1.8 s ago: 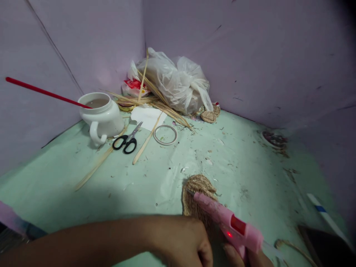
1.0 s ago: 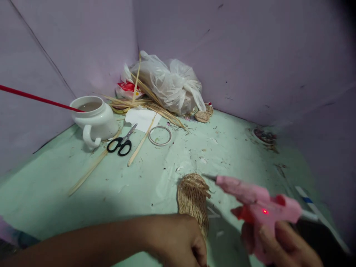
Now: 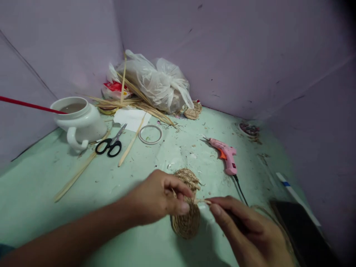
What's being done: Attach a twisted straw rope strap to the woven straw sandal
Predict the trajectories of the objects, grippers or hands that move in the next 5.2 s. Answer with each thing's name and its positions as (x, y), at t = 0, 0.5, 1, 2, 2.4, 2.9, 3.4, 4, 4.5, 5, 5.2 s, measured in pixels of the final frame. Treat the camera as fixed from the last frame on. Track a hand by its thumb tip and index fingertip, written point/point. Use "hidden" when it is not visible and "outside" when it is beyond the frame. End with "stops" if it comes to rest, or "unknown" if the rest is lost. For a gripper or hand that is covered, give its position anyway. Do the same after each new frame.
twisted straw rope: (201, 201) (197, 178) (203, 183) (202, 176) (203, 176) (202, 175) (201, 176) (195, 182) stops
left hand: (191, 206)/(192, 195) (178, 177)/(182, 182) (175, 185)/(174, 192) (175, 181)/(172, 180) (175, 182)/(171, 182) (176, 181)/(172, 182) (171, 183)/(172, 182) (170, 183)/(172, 179) (178, 182)/(175, 164) stops
right hand: (214, 208)/(206, 207) (199, 182)/(193, 174) (202, 192)/(203, 193) (202, 179)/(200, 181) (202, 180)/(200, 180) (198, 182)/(199, 182) (191, 190)/(203, 184) (189, 188)/(197, 181) stops

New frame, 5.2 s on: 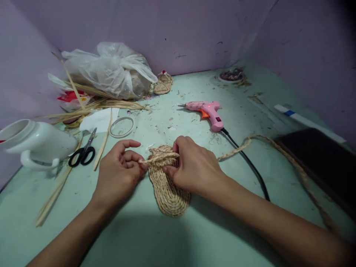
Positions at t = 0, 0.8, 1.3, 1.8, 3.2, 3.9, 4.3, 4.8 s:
twisted straw rope: (172, 155) (173, 155) (172, 162) (167, 162) (170, 162) (174, 162) (179, 168) (179, 171)
left hand: (150, 163)/(139, 147) (153, 165)/(143, 151) (143, 174)/(145, 168) (141, 173)/(145, 167) (143, 176)/(148, 173) (141, 173)/(147, 169) (137, 173)/(143, 169) (146, 171)/(142, 179)
right hand: (168, 166)/(176, 153) (169, 166)/(175, 153) (172, 166)/(179, 142) (156, 179)/(153, 173) (156, 178)/(151, 173) (155, 180)/(150, 173) (183, 164)/(183, 161) (184, 190)/(182, 161)

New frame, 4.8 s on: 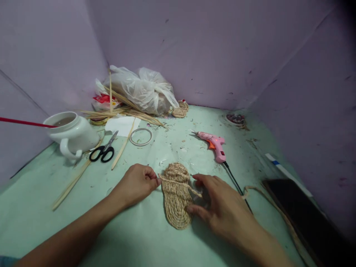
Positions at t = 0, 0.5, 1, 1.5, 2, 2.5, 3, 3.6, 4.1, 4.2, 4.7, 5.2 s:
woven straw sandal: (177, 196) (187, 188) (188, 187) (186, 187) (186, 188) (188, 186) (179, 183) stops
twisted straw rope: (189, 188) (201, 178) (200, 172) (198, 171) (197, 169) (200, 169) (193, 167) (191, 169) (191, 169) (190, 169) (191, 166) (191, 166)
left hand: (161, 181)/(155, 187) (176, 180)/(171, 177) (181, 169)/(177, 164) (176, 169)/(173, 170) (178, 170)/(176, 164) (178, 171)/(171, 144) (172, 172)/(171, 171) (163, 162)/(167, 160) (167, 164)/(168, 162) (166, 164)/(167, 162) (167, 161)/(164, 163) (168, 160)/(170, 163)
right hand: (191, 205)/(192, 180) (190, 182)/(191, 165) (191, 173)/(191, 162) (189, 173)/(191, 160) (189, 171)/(192, 160) (190, 171)/(194, 159) (191, 172)/(196, 159) (197, 174)/(193, 176) (198, 175)/(195, 176) (196, 175)/(193, 177) (195, 171)/(194, 179) (194, 171)/(194, 179)

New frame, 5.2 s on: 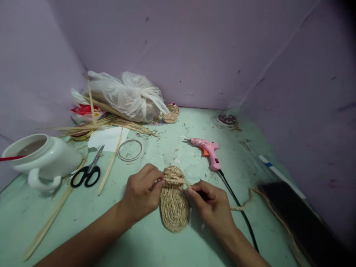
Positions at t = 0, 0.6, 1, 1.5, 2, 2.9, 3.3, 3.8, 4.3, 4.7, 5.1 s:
twisted straw rope: (186, 183) (186, 183) (188, 184) (187, 184) (188, 184) (184, 184) (186, 185) (182, 190) (177, 185) (179, 186) (180, 186)
left hand: (161, 180)/(163, 184) (164, 179)/(166, 177) (165, 176)/(176, 165) (162, 174)/(167, 169) (153, 178)/(161, 174) (159, 185)/(162, 182) (158, 172)/(167, 168) (151, 181)/(156, 183) (153, 193)/(149, 195) (153, 188)/(151, 194) (151, 191)/(153, 195)
right hand: (189, 189)/(190, 197) (190, 188)/(189, 197) (190, 188)/(186, 191) (190, 189)/(187, 186) (192, 190)/(190, 190) (186, 189)/(187, 188) (187, 190)/(187, 187) (190, 185)/(189, 186) (180, 181)/(183, 182) (183, 181)/(185, 182) (182, 188)/(183, 181)

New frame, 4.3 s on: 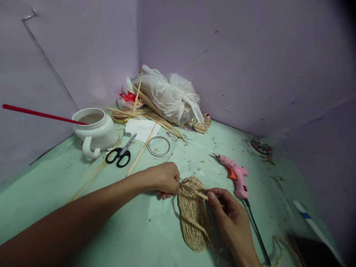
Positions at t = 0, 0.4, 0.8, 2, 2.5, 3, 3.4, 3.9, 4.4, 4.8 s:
woven straw sandal: (194, 213) (194, 213) (194, 213) (231, 212) (239, 226) (208, 204) (206, 207) (201, 201) (216, 196) (208, 214)
twisted straw rope: (205, 197) (206, 199) (207, 199) (224, 262) outside (219, 244) (219, 245) (215, 241) (223, 216) (217, 196)
left hand: (178, 195)/(175, 195) (178, 190)/(175, 195) (175, 192)/(176, 197) (215, 218)/(219, 215) (224, 249)/(240, 253) (202, 192)/(198, 193) (201, 192)/(197, 189) (194, 189)/(193, 188) (219, 215)/(208, 208) (211, 203)/(205, 202)
right hand: (209, 194)/(208, 196) (212, 195)/(210, 196) (208, 201)/(208, 194) (234, 215)/(232, 203) (247, 215)/(241, 203) (223, 209)/(224, 188) (221, 210)/(221, 190) (225, 203)/(232, 192) (212, 213)/(216, 201) (221, 204)/(214, 202)

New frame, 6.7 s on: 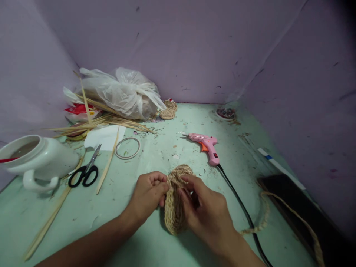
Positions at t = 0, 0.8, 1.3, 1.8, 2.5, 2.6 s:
twisted straw rope: (182, 182) (182, 180) (182, 180) (176, 188) (197, 199) (196, 188)
left hand: (170, 185)/(169, 187) (169, 176)/(167, 177) (166, 178)/(167, 180) (165, 178)/(167, 180) (171, 185)/(168, 182) (169, 188)/(167, 185)
right hand: (184, 191)/(179, 178) (186, 186)/(182, 179) (189, 186)/(186, 188) (179, 192)/(180, 198) (208, 206)/(206, 210) (207, 199)/(204, 202)

